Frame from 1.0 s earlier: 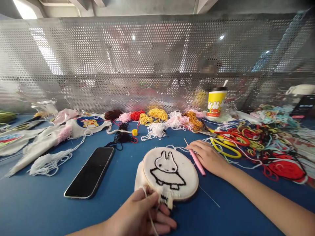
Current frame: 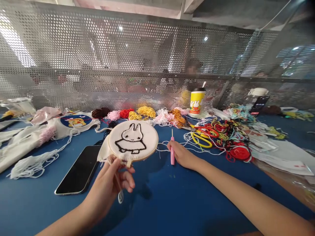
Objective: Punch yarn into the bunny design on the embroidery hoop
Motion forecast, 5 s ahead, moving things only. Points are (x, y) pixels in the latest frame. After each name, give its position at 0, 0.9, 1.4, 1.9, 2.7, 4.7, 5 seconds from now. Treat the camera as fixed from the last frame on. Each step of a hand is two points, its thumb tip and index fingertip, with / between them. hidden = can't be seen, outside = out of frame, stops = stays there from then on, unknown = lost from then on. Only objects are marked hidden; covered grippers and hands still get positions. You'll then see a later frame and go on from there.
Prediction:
wooden embroidery hoop with bunny design: (133, 140) (145, 168) stops
pink punch needle: (172, 150) (168, 126) (228, 95) (202, 106) (167, 124) (171, 124) (164, 131)
long white yarn strand: (190, 144) (177, 153) (193, 140) (183, 132) (174, 147) (171, 144) (172, 144)
left hand: (124, 160)/(126, 160) (154, 142)/(157, 151) (112, 103)/(110, 112) (136, 116)/(136, 122) (148, 130)/(148, 140) (141, 137)/(139, 138) (137, 138)/(135, 139)
right hand: (174, 150)/(172, 151) (154, 130)/(158, 129) (207, 97)/(217, 99) (195, 110)/(197, 112) (164, 127)/(166, 127) (168, 128)/(166, 128) (166, 134)/(166, 130)

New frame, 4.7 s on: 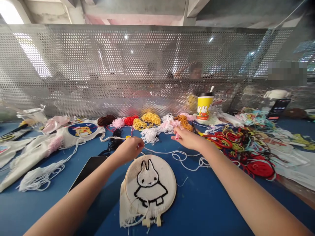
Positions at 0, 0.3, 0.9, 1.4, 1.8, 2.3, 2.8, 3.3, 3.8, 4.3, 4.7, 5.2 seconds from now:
pink punch needle: (177, 136) (170, 142) (165, 142) stops
long white yarn strand: (178, 155) (178, 156) (178, 156) (180, 156) (180, 157) (179, 156) (178, 157) (178, 158) (178, 158) (178, 158) (177, 158) (206, 165)
thin wire threader: hidden hidden hidden hidden hidden hidden hidden hidden hidden (205, 138) (183, 123) (156, 156)
left hand: (145, 148)/(143, 149) (142, 149)/(139, 149) (140, 149)/(138, 149) (139, 146)/(137, 146) (139, 147)/(138, 145) (139, 146)/(136, 146) (133, 142)/(134, 145) (137, 145)/(135, 144) (137, 146)/(135, 145) (136, 146)/(135, 144) (136, 148)/(135, 147) (153, 154)/(155, 158)
right hand: (174, 138)/(172, 138) (172, 143)/(172, 139) (192, 132)/(192, 129) (219, 123)/(215, 120) (244, 167)/(233, 166) (230, 160)/(232, 164) (228, 155)/(231, 162) (234, 162)/(233, 165) (230, 161)/(231, 165) (208, 137)/(207, 140) (190, 113)/(189, 118) (158, 155)/(158, 159)

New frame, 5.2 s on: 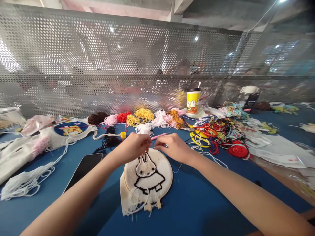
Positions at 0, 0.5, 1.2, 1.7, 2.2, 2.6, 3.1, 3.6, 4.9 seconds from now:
pink punch needle: (158, 136) (158, 136) (158, 136) (158, 136) (158, 136) (158, 136) (158, 136) (158, 140) (153, 134)
long white yarn strand: (198, 150) (201, 151) (177, 147) (201, 150) (178, 146) (185, 149) (187, 157) stops
thin wire threader: (153, 147) (160, 154) hidden hidden hidden hidden hidden hidden (169, 121)
short black yarn strand: hidden (159, 147) (178, 136) (178, 140) (181, 162) (180, 162) hidden hidden hidden
left hand: (151, 145)/(152, 149) (159, 157)/(157, 166) (140, 141)/(140, 147) (159, 150)/(160, 156) (156, 142)/(157, 148) (146, 133)/(146, 139) (146, 136)/(146, 140) (148, 132)/(148, 139) (157, 136)/(157, 137)
right hand: (155, 146)/(156, 150) (162, 154)/(163, 152) (181, 142)/(180, 143) (172, 153)/(167, 157) (181, 152)/(178, 146) (185, 146)/(186, 149) (215, 106)/(219, 108) (158, 141)/(157, 137) (178, 112)/(178, 115)

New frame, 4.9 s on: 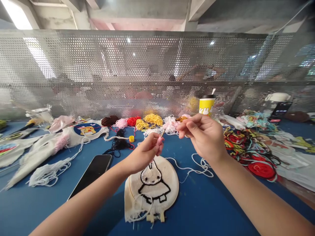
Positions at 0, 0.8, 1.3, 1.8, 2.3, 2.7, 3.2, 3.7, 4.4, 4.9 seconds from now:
pink punch needle: (159, 141) (160, 158) (157, 159) (160, 144) (157, 143) (155, 143) (159, 147) (161, 146) (156, 140) (160, 141)
thin wire threader: (176, 130) (175, 137) (174, 138) (179, 138) (180, 139) (178, 140) (181, 143) (183, 143) (187, 132) (181, 133)
left hand: (164, 144)/(164, 144) (168, 141)/(167, 156) (169, 141)/(168, 156) (167, 143)/(166, 155) (164, 144)/(166, 147) (164, 144)/(166, 148) (166, 149)/(169, 152) (164, 149)/(167, 149) (160, 142)/(161, 144) (161, 143)/(161, 146)
right hand: (187, 122)/(187, 124) (189, 137)/(190, 141) (189, 137)/(188, 142) (191, 139)/(188, 143) (194, 138)/(194, 143) (194, 140)/(195, 144) (195, 144)/(196, 144) (199, 140)/(195, 144) (217, 121)/(199, 123) (193, 128)/(181, 124)

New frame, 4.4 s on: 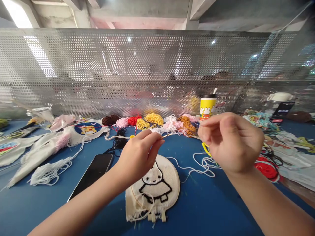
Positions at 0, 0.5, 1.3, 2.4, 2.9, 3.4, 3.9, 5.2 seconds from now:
pink punch needle: (158, 140) (161, 141) (162, 144) (170, 142) (204, 118) (203, 119) (184, 133) (178, 140)
long white yarn strand: (193, 169) (193, 169) (193, 169) (193, 169) (206, 169) (208, 169) (198, 150) (176, 149)
thin wire threader: (190, 132) (183, 133) (179, 139) hidden (199, 91) hidden hidden (164, 134)
left hand: (161, 141)/(162, 143) (162, 143)/(162, 146) (164, 145)/(164, 148) (180, 174)/(189, 175) (188, 176)/(186, 177) (194, 172)/(189, 168) (169, 130)/(164, 135) (164, 131)/(157, 129)
right hand: (221, 120)/(202, 123) (196, 127)/(184, 123) (186, 137)/(181, 111) (178, 152)/(170, 152) (199, 119)/(198, 121) (198, 122)/(198, 126) (188, 138)/(189, 141) (182, 145)/(180, 146)

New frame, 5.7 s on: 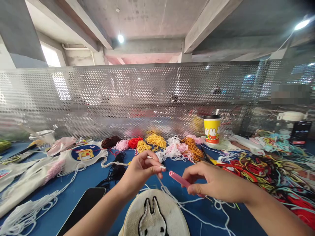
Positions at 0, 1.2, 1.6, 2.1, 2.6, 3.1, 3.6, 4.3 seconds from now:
pink punch needle: (182, 181) (183, 185) (186, 185) (185, 185) (181, 171) (176, 176) (173, 188) (141, 174)
long white yarn strand: (180, 203) (197, 222) (199, 225) (198, 225) (187, 213) (188, 211) (205, 214) (172, 169)
thin wire threader: (167, 170) (167, 176) (167, 174) (166, 174) (162, 164) (148, 164) hidden hidden
left hand: (166, 168)/(158, 163) (169, 175)/(170, 178) (169, 175)/(170, 168) (170, 177)/(172, 177) (159, 161)/(157, 164) (138, 144)/(134, 149) (171, 192)/(172, 194) (145, 175)/(140, 180)
right hand: (188, 190)/(187, 192) (190, 194)/(191, 198) (189, 191)/(192, 199) (189, 191)/(192, 197) (187, 179)/(183, 180) (189, 173)/(184, 172) (183, 181)/(184, 174) (233, 153)/(229, 159)

